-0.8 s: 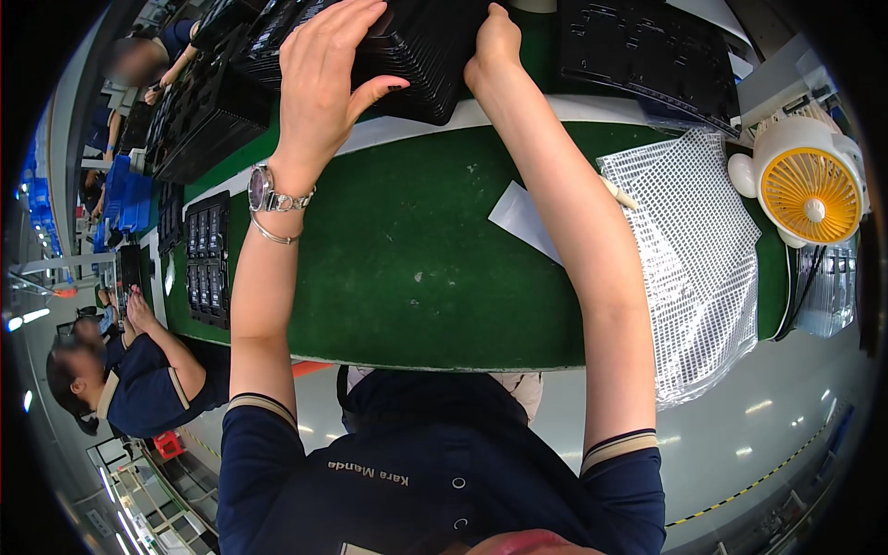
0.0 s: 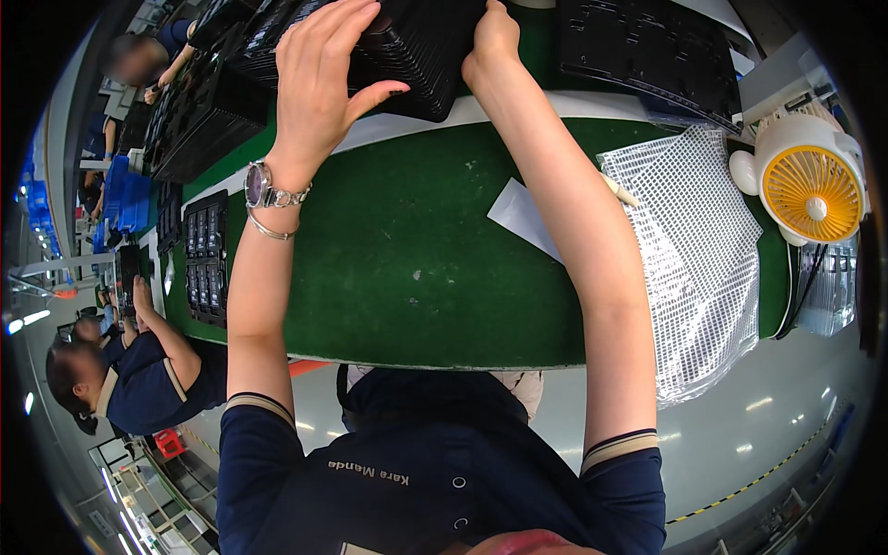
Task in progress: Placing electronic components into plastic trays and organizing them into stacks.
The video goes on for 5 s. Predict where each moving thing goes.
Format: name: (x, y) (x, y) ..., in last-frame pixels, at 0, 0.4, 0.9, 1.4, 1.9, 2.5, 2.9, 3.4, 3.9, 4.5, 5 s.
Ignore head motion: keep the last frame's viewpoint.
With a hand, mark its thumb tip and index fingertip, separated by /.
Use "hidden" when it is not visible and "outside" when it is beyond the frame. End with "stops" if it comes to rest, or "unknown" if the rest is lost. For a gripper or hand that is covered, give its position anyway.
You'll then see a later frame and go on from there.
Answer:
left hand: (404, 84)/(373, 4) (404, 84)/(373, 5) (404, 90)/(375, 6) (410, 94)/(371, 1) (404, 96)/(358, 1) (403, 99)/(367, 9) (406, 101)/(364, 9) (406, 103)/(374, 23) (404, 105)/(372, 32) (402, 107)/(388, 42) (405, 111)/(401, 46)

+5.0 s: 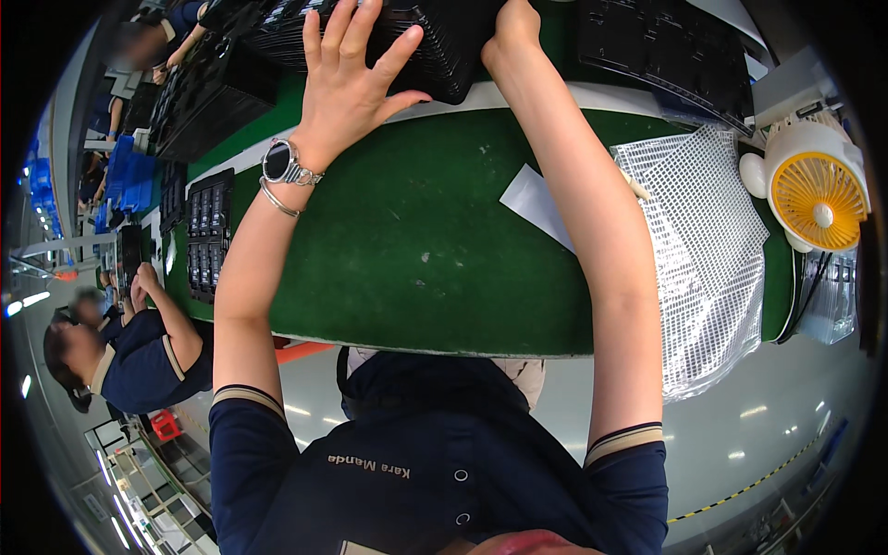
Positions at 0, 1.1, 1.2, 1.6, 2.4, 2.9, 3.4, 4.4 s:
small black piece of tape: hidden (393, 146) (393, 147) (385, 156) (374, 155) (375, 150) stops
left hand: (418, 93)/(418, 26) (402, 142)/(383, 99) (398, 145)/(377, 102) (384, 151)/(374, 152) (372, 147)/(371, 147) (377, 142)/(373, 135) (378, 148)/(373, 143) (370, 140)/(371, 136)
right hand: outside outside outside outside outside (186, 108)/(195, 151) (224, 374)/(228, 381) unknown

